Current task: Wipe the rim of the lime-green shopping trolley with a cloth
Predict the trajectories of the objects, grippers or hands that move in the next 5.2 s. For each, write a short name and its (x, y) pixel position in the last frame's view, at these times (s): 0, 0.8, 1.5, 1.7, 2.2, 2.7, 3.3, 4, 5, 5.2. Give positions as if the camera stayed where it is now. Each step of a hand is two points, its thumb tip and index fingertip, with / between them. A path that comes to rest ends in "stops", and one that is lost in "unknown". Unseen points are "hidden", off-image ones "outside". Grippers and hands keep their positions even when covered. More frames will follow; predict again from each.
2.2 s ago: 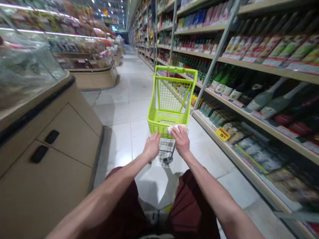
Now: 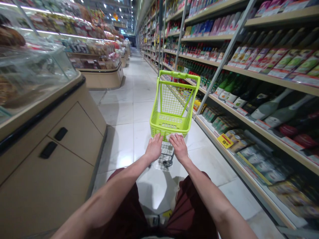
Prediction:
lime-green shopping trolley: (172, 115) (172, 116) (168, 113) (167, 112) (161, 114) stops
white cloth: (174, 137) (174, 130) (183, 133) (182, 133) (191, 132) (189, 131) (182, 130) (174, 135) (160, 127) (156, 127)
left hand: (157, 147)/(162, 137) (154, 134)/(159, 127) (166, 138)/(173, 130) (166, 133)/(173, 125) (170, 135)/(179, 127) (174, 135)/(182, 127) (160, 140)/(167, 132) (157, 139)/(163, 131) (145, 136)/(150, 126) (141, 135)/(146, 125)
right hand: (174, 144)/(169, 139) (175, 139)/(168, 131) (188, 138)/(182, 130) (187, 140)/(181, 132) (194, 138)/(191, 130) (191, 139)/(187, 132) (183, 138)/(178, 133) (173, 141)/(169, 138) (160, 134)/(156, 130) (155, 133)/(151, 130)

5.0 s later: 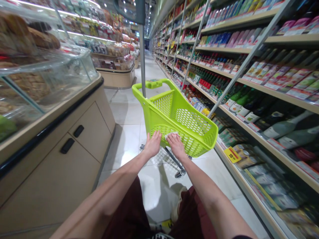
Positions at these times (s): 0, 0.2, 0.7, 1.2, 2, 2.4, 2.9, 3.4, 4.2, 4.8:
white cloth: (171, 136) (168, 135) (165, 134) (160, 130) (148, 125) (159, 115) (194, 137) (202, 136) (198, 128) (191, 126)
left hand: (156, 144)/(161, 134) (153, 142)/(158, 133) (150, 139)/(155, 130) (144, 137)/(148, 127) (133, 134)/(136, 124) (143, 133)/(146, 122) (158, 132)/(162, 120) (166, 122)/(173, 115) (162, 128)/(168, 117) (159, 132)/(165, 119)
right hand: (170, 142)/(166, 139) (166, 141)/(162, 138) (164, 140)/(161, 137) (159, 136)/(155, 133) (146, 130)/(144, 127) (159, 123)/(155, 119) (197, 144)/(189, 139) (204, 143)/(200, 136) (201, 134)/(199, 126) (196, 134)/(192, 126)

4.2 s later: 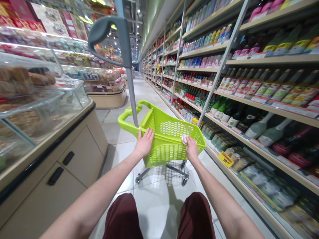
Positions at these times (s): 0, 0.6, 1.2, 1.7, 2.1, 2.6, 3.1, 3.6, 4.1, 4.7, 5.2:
white cloth: (184, 139) (178, 138) (176, 140) (173, 137) (171, 136) (185, 141) (198, 144) (195, 143) (174, 139) (152, 136) (155, 142)
left hand: (151, 144)/(155, 133) (148, 148)/(153, 136) (149, 150)/(153, 136) (157, 147)/(161, 136) (160, 148)/(163, 138) (164, 152)/(167, 140) (164, 154)/(169, 143) (163, 156)/(167, 144) (152, 153)/(156, 141) (146, 149)/(150, 136) (150, 145)/(157, 134)
right hand: (188, 144)/(185, 138) (183, 145)/(179, 138) (180, 145)/(176, 139) (177, 142)/(173, 137) (174, 145)/(169, 138) (187, 149)/(183, 142) (200, 151)/(196, 145) (198, 153)/(193, 144) (179, 151)/(174, 140) (157, 147)/(151, 137) (154, 147)/(151, 135)

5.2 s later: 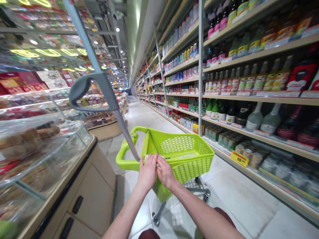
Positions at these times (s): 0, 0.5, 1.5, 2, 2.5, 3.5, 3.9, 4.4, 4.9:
lime-green shopping trolley: (170, 159) (171, 162) (169, 168) (167, 165) (166, 165) (164, 167) (165, 166) (163, 168) (159, 169)
white cloth: (158, 163) (157, 160) (169, 166) (162, 168) (176, 165) (204, 161) (188, 167) stops
left hand: (154, 168)/(157, 155) (151, 163)/(156, 155) (168, 170)/(167, 163) (157, 171)/(156, 159) (160, 172)/(159, 165) (160, 173)/(159, 167) (186, 175)/(187, 160) (184, 175)/(190, 169) (185, 176)/(191, 169)
right hand: (158, 169)/(152, 158) (185, 165)/(181, 157) (176, 171)/(177, 158) (171, 172)/(164, 167) (178, 170)/(174, 163) (208, 163)/(204, 158) (191, 173)/(186, 158) (203, 173)/(198, 160) (201, 174)/(196, 159)

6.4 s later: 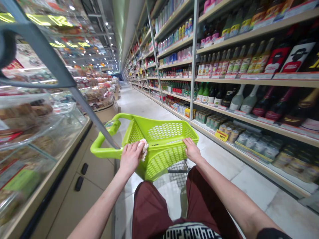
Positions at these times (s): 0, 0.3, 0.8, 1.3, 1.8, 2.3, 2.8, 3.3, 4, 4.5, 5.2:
lime-green shopping trolley: (155, 146) (153, 150) (157, 157) (159, 162) (160, 161) (160, 163) (158, 165) (159, 166) (160, 164) (159, 165) (156, 174)
white cloth: (144, 148) (151, 149) (150, 153) (168, 152) (166, 151) (169, 152) (197, 143) (193, 146) (203, 142) (172, 151) (152, 159)
left hand: (140, 152)/(144, 144) (150, 155)/(153, 149) (148, 155)/(150, 143) (144, 162)/(144, 152) (145, 161)/(144, 153) (146, 161)/(144, 154) (145, 161)/(146, 155) (146, 161)/(146, 155) (148, 162)/(148, 155) (155, 160)/(155, 149) (155, 171)/(152, 161)
right hand: (188, 149)/(183, 140) (186, 152)/(183, 144) (151, 159)/(147, 146) (173, 154)/(169, 150) (167, 154)/(165, 150) (168, 156)/(167, 147) (197, 145)/(196, 139) (198, 150)/(194, 144) (206, 148)/(201, 140) (175, 154)/(173, 145) (159, 160)/(161, 146)

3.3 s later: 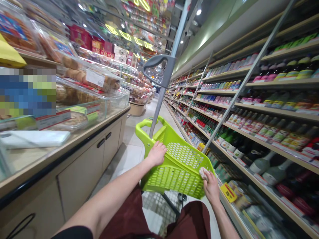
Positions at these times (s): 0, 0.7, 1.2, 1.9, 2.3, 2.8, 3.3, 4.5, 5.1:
white cloth: (203, 173) (214, 176) (187, 163) (174, 155) (161, 146) (157, 93) (157, 102) (156, 166) (165, 169)
left hand: (163, 156)/(166, 152) (165, 158)/(167, 153) (173, 159)/(176, 151) (174, 165)/(172, 157) (158, 152)/(164, 145) (143, 140)/(147, 129) (143, 143)/(147, 132) (148, 160)/(155, 148) (154, 173)/(163, 163)
right hand: (207, 180)/(205, 172) (215, 183)/(213, 174) (189, 166)/(189, 158) (180, 159)/(183, 151) (156, 151)/(162, 137) (157, 105)/(153, 101) (159, 114)/(154, 110) (156, 173)/(153, 168) (165, 177)/(161, 171)

